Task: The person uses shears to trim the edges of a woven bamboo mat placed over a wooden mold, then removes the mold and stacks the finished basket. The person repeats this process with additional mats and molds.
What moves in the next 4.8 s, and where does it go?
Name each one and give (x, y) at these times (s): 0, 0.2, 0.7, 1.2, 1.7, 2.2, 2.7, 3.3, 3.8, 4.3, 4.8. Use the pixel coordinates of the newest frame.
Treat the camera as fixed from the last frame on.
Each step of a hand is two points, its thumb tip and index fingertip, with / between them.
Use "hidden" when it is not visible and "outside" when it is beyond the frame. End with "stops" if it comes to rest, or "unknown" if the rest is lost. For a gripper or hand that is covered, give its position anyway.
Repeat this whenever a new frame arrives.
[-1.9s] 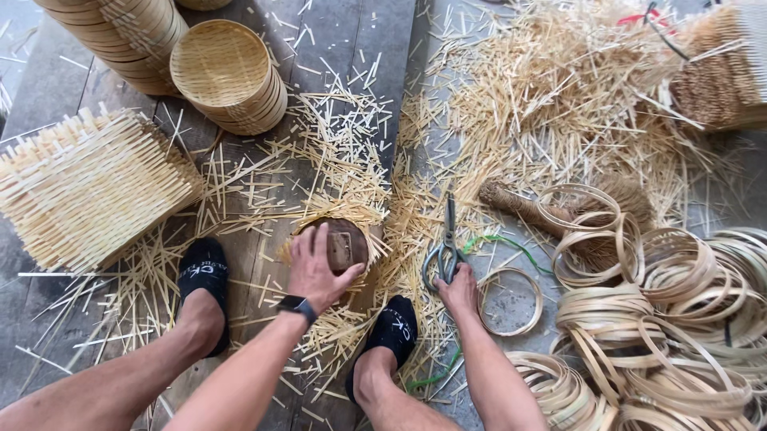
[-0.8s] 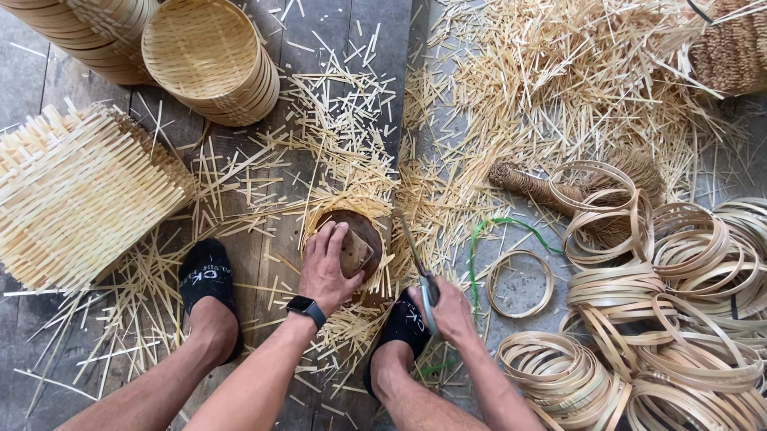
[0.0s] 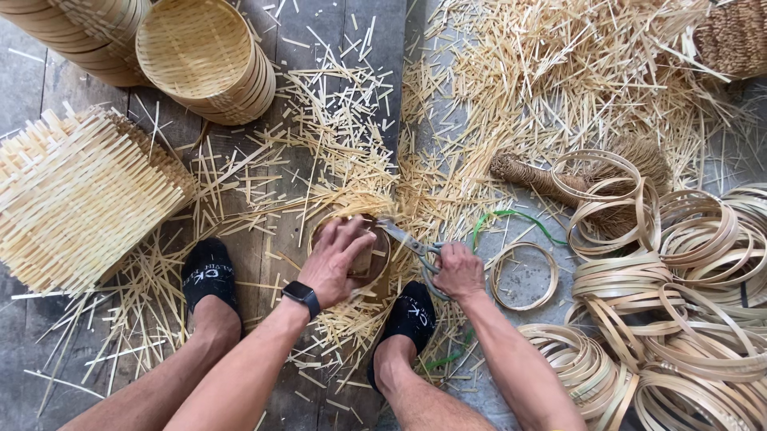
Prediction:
metal shears: (419, 249) (414, 245) (414, 240) (421, 243) (416, 241) (414, 242) (414, 244) (424, 251) (416, 244) (414, 247) (461, 217)
round wooden mold with block handle: (356, 250) (358, 248) (364, 251) (359, 254) (360, 253) (360, 256) (360, 262) (358, 258) (360, 265) (364, 269) (365, 261)
shallow round woven basket: (354, 251) (355, 251) (362, 254) (356, 257) (358, 256) (357, 259) (359, 263) (357, 261) (358, 266) (362, 270) (365, 261)
left hand: (359, 283)/(373, 232) (375, 270)/(350, 220) (366, 280)/(364, 229) (354, 284)/(373, 242) (373, 284)/(380, 246) (367, 288)/(382, 261) (366, 293)/(379, 275) (358, 287)/(372, 235) (356, 291)/(389, 259) (357, 301)/(391, 273) (355, 229)/(333, 206)
right hand: (441, 257)/(447, 257) (424, 261)/(441, 253) (432, 254)/(443, 252) (442, 245)/(448, 249) (443, 248)/(445, 248) (440, 247)/(443, 249) (435, 257)/(440, 244) (441, 248)/(449, 249) (444, 253)/(448, 251) (434, 261)/(441, 248) (449, 251)/(480, 226)

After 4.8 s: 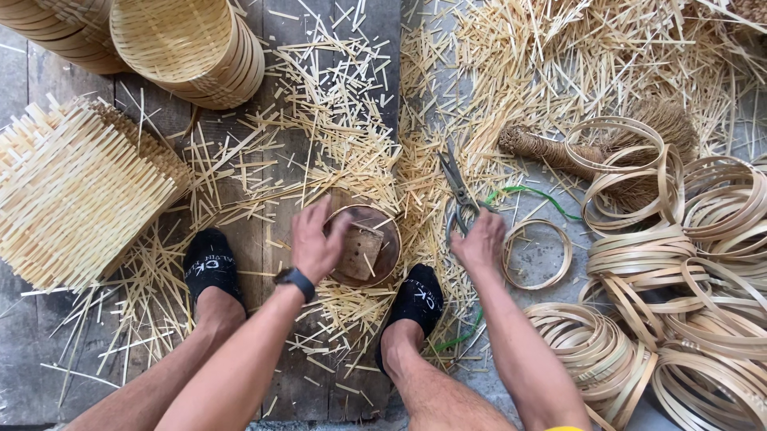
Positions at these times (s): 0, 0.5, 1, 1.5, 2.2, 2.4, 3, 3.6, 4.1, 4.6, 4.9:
round wooden mold with block handle: (361, 247) (367, 249) (363, 250) (363, 247) (360, 239) (379, 238) (382, 261) (385, 276) (387, 278) (393, 275) (392, 274)
shallow round woven basket: (361, 247) (367, 247) (363, 250) (363, 250) (354, 236) (360, 236) (346, 234) (310, 226) (191, 33) (165, 13) (169, 16)
left hand: (349, 214)/(326, 191) (367, 206)/(356, 202) (330, 245)/(320, 236) (326, 247)/(323, 241) (335, 265)/(327, 232) (368, 270)/(349, 224) (311, 220)/(325, 212) (357, 235)/(350, 217) (206, 96)/(220, 91) (181, 71)/(198, 63) (182, 73)/(202, 65)
right hand: (450, 233)/(482, 206) (395, 230)/(397, 229) (394, 256)/(395, 254) (399, 255)/(396, 250) (392, 260)/(407, 233) (373, 266)/(404, 219) (401, 256)/(388, 247) (407, 282)/(398, 255) (411, 281)/(398, 255) (419, 278)/(407, 256) (420, 276)/(409, 254)

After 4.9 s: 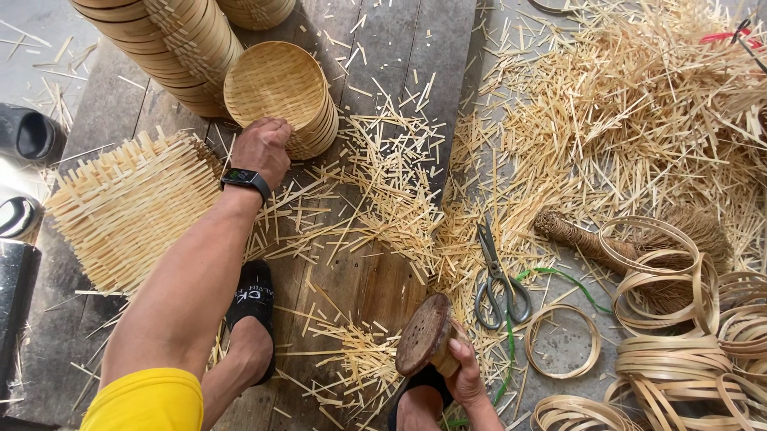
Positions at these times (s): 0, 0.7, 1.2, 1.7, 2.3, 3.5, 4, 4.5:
round wooden mold with block handle: (428, 335) (389, 304) (393, 303) (393, 303) (393, 303) (393, 303) (393, 303) hidden
shallow round woven basket: (276, 87) (276, 92) (276, 92) (276, 92) (272, 87) (259, 92) stops
short stack of woven baskets: (285, 104) (285, 104) (285, 104) (285, 104) (280, 100) (268, 109) stops
square woven bamboo mat: (134, 210) (134, 210) (134, 210) (134, 210) (134, 210) (134, 210) (159, 189) (360, 295)
left hand: (273, 131)/(290, 125) (363, 278)/(363, 263) (237, 159)/(229, 159) (207, 86)/(229, 101) (207, 82)/(248, 91) (226, 114)/(194, 109) (186, 218)/(185, 230) (365, 340)/(384, 325)
right hand: (454, 341)/(442, 317) (422, 302)/(411, 297) (454, 310)/(452, 293) (368, 91)/(368, 114) (351, 83)/(329, 105) (373, 129)/(372, 140) (496, 397)/(489, 381) (440, 303)/(421, 297)

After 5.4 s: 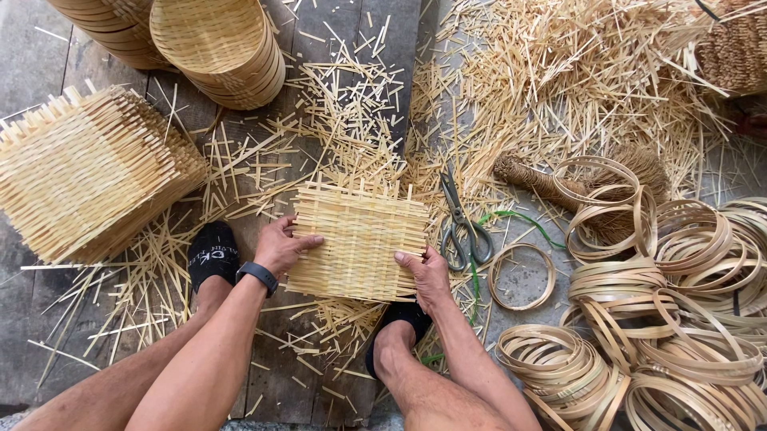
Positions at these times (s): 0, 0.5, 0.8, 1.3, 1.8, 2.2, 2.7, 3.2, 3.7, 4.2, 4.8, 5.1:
square woven bamboo mat: (357, 243) (363, 239) (365, 258) (362, 257) (362, 255) (362, 257) (362, 241) stops
left hand: (321, 241)/(302, 221) (348, 263)/(306, 239) (340, 250)/(341, 201) (357, 255)/(352, 199) (357, 249)/(350, 202) (354, 255)/(337, 199) (322, 235)/(307, 221) (324, 242)/(293, 219) (351, 286)/(380, 242) (361, 282)/(380, 242) (351, 266)/(379, 242) (351, 266)/(377, 242)
right hand: (398, 256)/(403, 244) (398, 260)/(403, 253) (425, 248)/(464, 223) (379, 245)/(382, 193) (376, 237)/(379, 196) (380, 247)/(407, 201) (402, 246)/(407, 233) (403, 246)/(412, 234) (418, 256)/(418, 242) (426, 260)/(410, 255) (411, 259)/(404, 254) (413, 259)/(405, 254)

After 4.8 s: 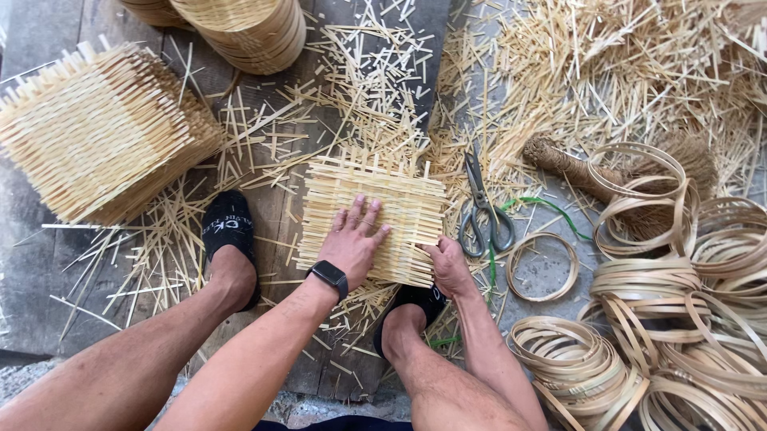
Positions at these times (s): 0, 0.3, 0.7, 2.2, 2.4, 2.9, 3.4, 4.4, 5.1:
thin bamboo hoop: (542, 267) (542, 267) (542, 267) (569, 258) (571, 251) (524, 210) (512, 309) (370, 207) (380, 229)
thin bamboo hoop: (542, 267) (542, 267) (542, 267) (537, 246) (524, 233) (555, 262) stops
left hand: (359, 248)/(388, 224) (359, 247)/(387, 224) (364, 256)/(391, 224) (516, 236)/(527, 232) (522, 228)/(532, 225) (496, 212)/(503, 204) (491, 239)/(480, 222) (287, 143)/(332, 155) (329, 159)/(318, 179)
right hand: (421, 244)/(414, 238) (424, 244)/(416, 238) (483, 245)/(476, 238) (648, 294)/(628, 292) (658, 294)/(638, 289) (566, 251)/(590, 236) (528, 260)/(539, 244) (467, 181)/(436, 182) (454, 185)/(454, 231)

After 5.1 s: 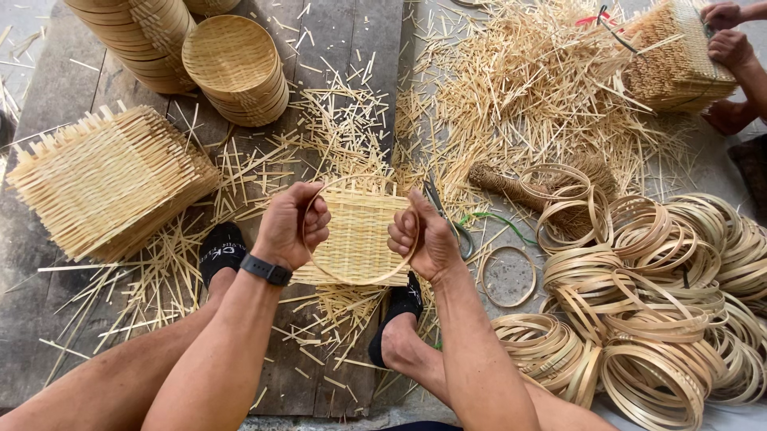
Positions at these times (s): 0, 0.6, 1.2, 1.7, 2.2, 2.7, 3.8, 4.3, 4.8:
thin bamboo hoop: (361, 235) (347, 227) (352, 238) (351, 243) (353, 243) (351, 245) (359, 244) (359, 238) hidden
left hand: (318, 183)/(310, 197) (308, 180)/(317, 189) (313, 228)/(314, 216) (312, 232)/(312, 222) (315, 235)/(312, 225) (316, 235)/(312, 225) (359, 204)/(356, 209) (357, 200)/(353, 202) (333, 275)/(350, 261)
right hand: (413, 194)/(418, 230) (395, 215)/(387, 219) (388, 235)/(393, 231) (387, 239)/(392, 233) (387, 239)/(392, 233) (386, 241)/(393, 237) (367, 202)/(366, 210) (403, 187)/(393, 200) (454, 249)/(455, 255)

